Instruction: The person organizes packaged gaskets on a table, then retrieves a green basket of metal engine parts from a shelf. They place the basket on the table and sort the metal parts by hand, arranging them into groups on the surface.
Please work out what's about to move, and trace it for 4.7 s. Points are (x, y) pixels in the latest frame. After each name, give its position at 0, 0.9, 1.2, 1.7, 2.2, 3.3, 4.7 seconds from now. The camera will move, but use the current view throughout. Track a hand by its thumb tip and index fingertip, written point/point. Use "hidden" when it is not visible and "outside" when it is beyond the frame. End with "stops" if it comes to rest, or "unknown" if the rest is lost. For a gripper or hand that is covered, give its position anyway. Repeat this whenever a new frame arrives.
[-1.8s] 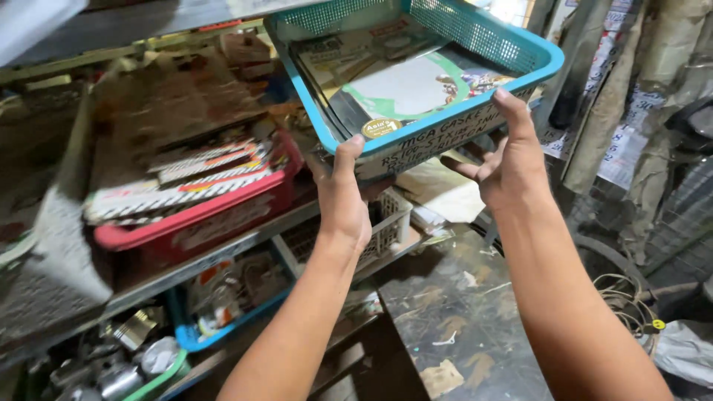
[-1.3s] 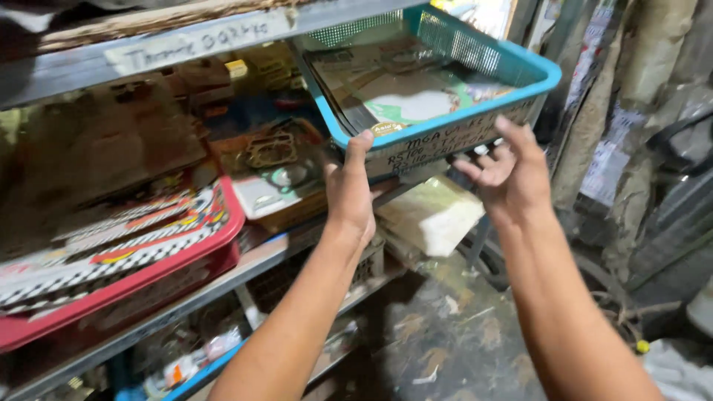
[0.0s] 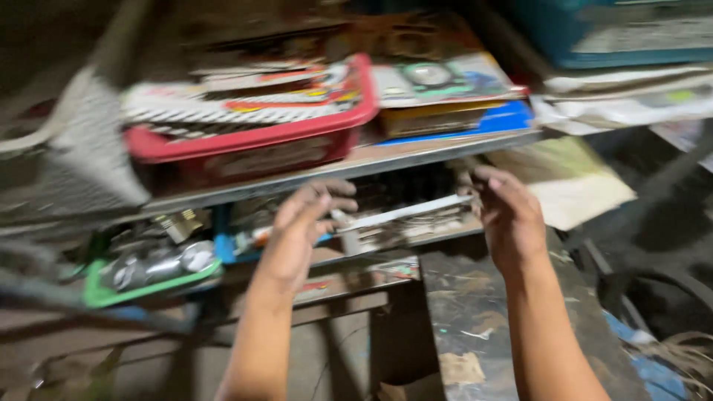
green basket of pistons: (153, 258) (153, 258) (153, 258) (153, 258) (153, 258) (153, 258) (162, 239)
left hand: (327, 196)/(342, 182) (195, 300)/(200, 284) (184, 310)/(194, 295) (155, 315)/(162, 298) (133, 321)/(133, 308) (99, 311)/(108, 308) (111, 305)/(114, 307)
right hand: (496, 182)/(481, 168) (329, 280)/(328, 270) (308, 288)/(307, 279) (220, 308)/(218, 310) (208, 312)/(207, 310) (186, 312)/(203, 296) (187, 315)/(201, 298)

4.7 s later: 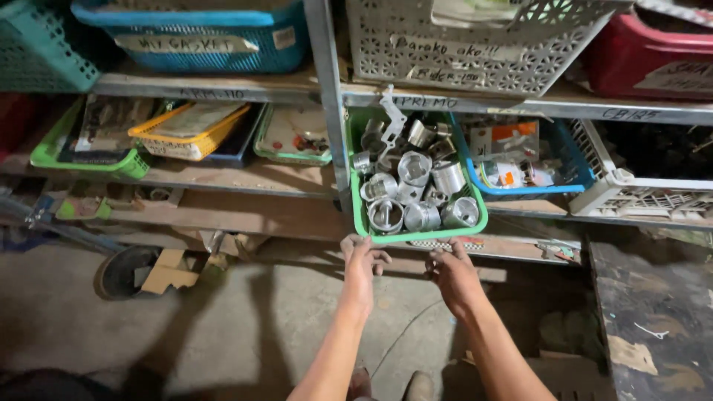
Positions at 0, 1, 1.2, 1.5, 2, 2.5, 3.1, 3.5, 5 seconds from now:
green basket of pistons: (414, 178) (413, 207) (402, 222) (400, 240) (404, 227) (414, 240) (435, 304) (474, 327) outside
left hand: (368, 239)/(361, 241) (370, 226)/(355, 235) (356, 230)/(353, 236) (346, 239)/(352, 245) (352, 250)/(357, 247) (362, 277)/(365, 265) (374, 348)/(381, 326) (413, 371)/(414, 328) outside
right hand: (432, 257)/(439, 241) (462, 234)/(460, 245) (466, 250)/(462, 259) (463, 259)/(456, 261) (479, 267)/(473, 269) (487, 290)/(479, 277) (511, 359)/(494, 345) (547, 400)/(533, 383) outside

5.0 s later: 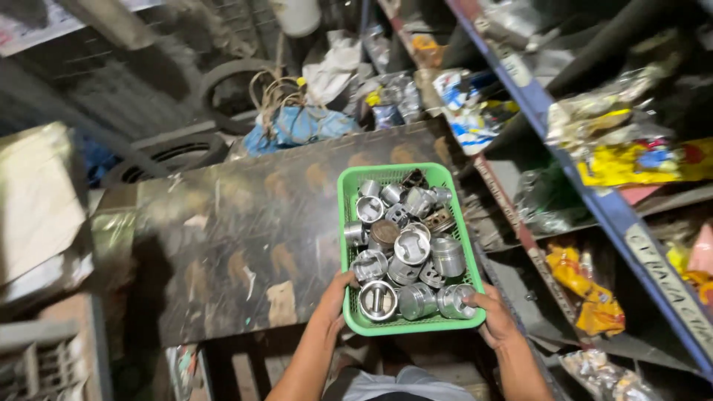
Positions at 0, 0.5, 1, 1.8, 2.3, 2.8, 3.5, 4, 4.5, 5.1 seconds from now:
green basket of pistons: (409, 247) (419, 206) (416, 217) (419, 206) (420, 191) (410, 197) (410, 197) (414, 191) stops
grey-blue rag: hidden hidden hidden hidden hidden hidden hidden (355, 196) (324, 212) (377, 177)
silver piston: (411, 246) (411, 246) (411, 246) (411, 246) (411, 246) (411, 246) (411, 246) (411, 246) (411, 246) (416, 198)
left hand: (354, 285)/(365, 269) (367, 228)/(376, 217) (356, 234)/(377, 234) (376, 231)/(372, 222) (362, 209)/(365, 209) (350, 225)/(357, 224) (333, 243)/(338, 240) (363, 230)/(366, 220) (333, 210)/(328, 219) (385, 194)/(381, 185)
right hand: (468, 302)/(458, 286) (477, 257)/(468, 245) (471, 267)/(462, 245) (464, 241)/(474, 205) (463, 233)/(472, 199) (422, 217)/(424, 207) (359, 238)/(371, 228) (363, 230)/(371, 223) (359, 231)/(369, 223) (421, 194)/(425, 182)

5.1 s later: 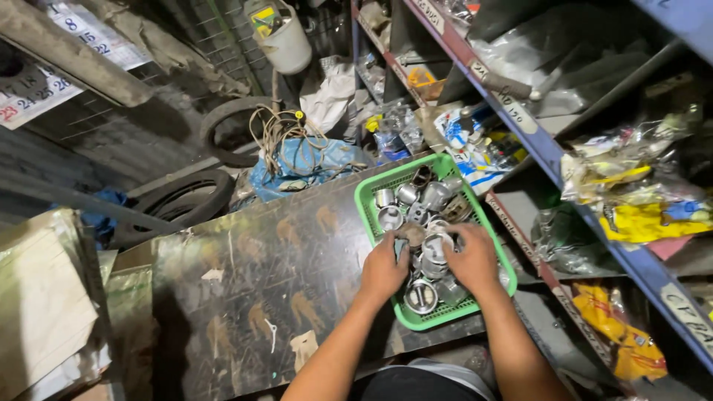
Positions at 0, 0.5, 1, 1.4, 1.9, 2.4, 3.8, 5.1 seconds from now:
grey-blue rag: (400, 250) (395, 251) (391, 280) (326, 296) (246, 310) (258, 322) hidden (231, 303)
small silver piston: hidden hidden (382, 250) (340, 269) (268, 285) (223, 259) stops
silver piston: (438, 248) (432, 253) (428, 252) (364, 266) (295, 283) (247, 257) stops
brown stained piston: (412, 234) (412, 234) (412, 234) (412, 234) (412, 234) (412, 234) (392, 234) (272, 259)
large silver piston: hidden hidden hidden hidden hidden hidden (430, 239) (278, 225)
left hand: (405, 251)/(399, 241) (394, 258)/(377, 242) (381, 257)/(372, 245) (338, 275)/(340, 264) (275, 298)/(272, 286) (293, 286)/(300, 281) (405, 240)/(385, 230) (291, 290)/(277, 270)
right hand: (442, 245)/(445, 231) (428, 273)/(428, 235) (424, 273)/(420, 233) (358, 282)/(360, 249) (305, 303)/(302, 268) (318, 284)/(315, 272) (420, 248)/(428, 222) (308, 274)/(316, 248)

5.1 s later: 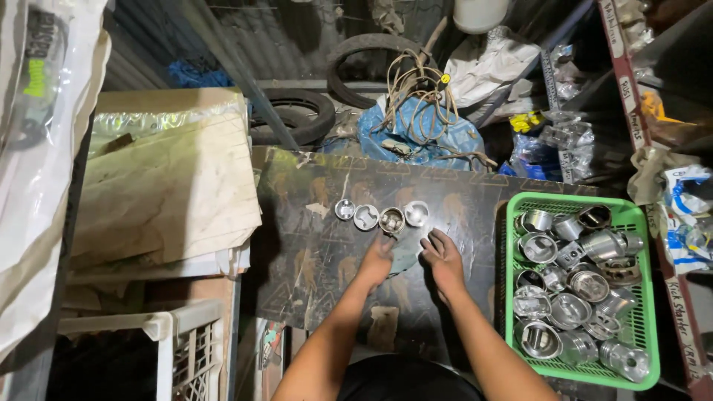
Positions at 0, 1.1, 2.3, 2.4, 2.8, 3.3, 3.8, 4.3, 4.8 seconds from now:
brown stained piston: (391, 221) (404, 205) stops
silver piston: (531, 303) (559, 296) (394, 261) (384, 261) (351, 242) (346, 210) stops
piston with brown interior: hidden (597, 280) (425, 250) (414, 250) (376, 247) (371, 228) stops
silver piston: hidden hidden hidden hidden hidden hidden (572, 273) (560, 288) (563, 279)
left hand: (394, 258)/(384, 230) (563, 306)/(516, 288) (386, 244)/(380, 263) (374, 241)/(375, 265) (342, 253)/(352, 257) (397, 252)/(397, 253) (539, 266)/(535, 243) (521, 259)/(523, 254) (538, 263)/(531, 251)
right hand: (423, 253)/(436, 230) (554, 287)/(588, 263) (424, 254)/(436, 233) (409, 260)/(419, 234) (384, 262)/(386, 249) (422, 250)/(418, 240) (555, 276)/(565, 260) (550, 298)/(550, 275) (554, 288)/(555, 274)

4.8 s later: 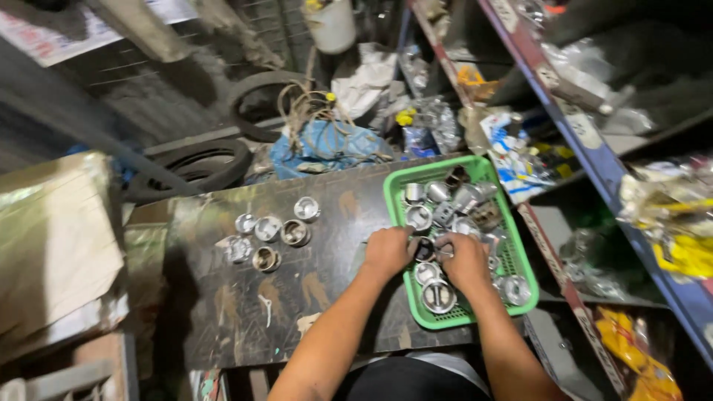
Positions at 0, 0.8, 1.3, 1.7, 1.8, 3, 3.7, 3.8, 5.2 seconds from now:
silver piston: hidden (365, 229) (301, 269) (280, 239) stops
silver piston: (444, 250) (401, 213) (331, 255) (306, 228) stops
piston with black interior: (422, 248) (422, 248) (422, 248) (422, 248) (422, 248) hidden (336, 259) (301, 266) (295, 235)
silver piston with side holes: (442, 215) (442, 215) (442, 215) (442, 215) (442, 215) (444, 217) (352, 222) (344, 236) (332, 186)
left hand: (415, 243)/(410, 234) (376, 242)/(373, 242) (308, 282)/(312, 287) (292, 278)/(301, 274) (310, 274)/(318, 267) (428, 255)/(419, 260) (334, 261)/(333, 262) (314, 271)/(313, 270) (434, 223)/(438, 208)
right hand: (442, 260)/(439, 248) (394, 235)/(402, 227) (341, 271)/(337, 266) (328, 266)/(312, 257) (340, 259)/(328, 253) (434, 236)/(438, 218) (355, 237)/(353, 227) (344, 251)/(346, 241) (459, 227)/(474, 200)

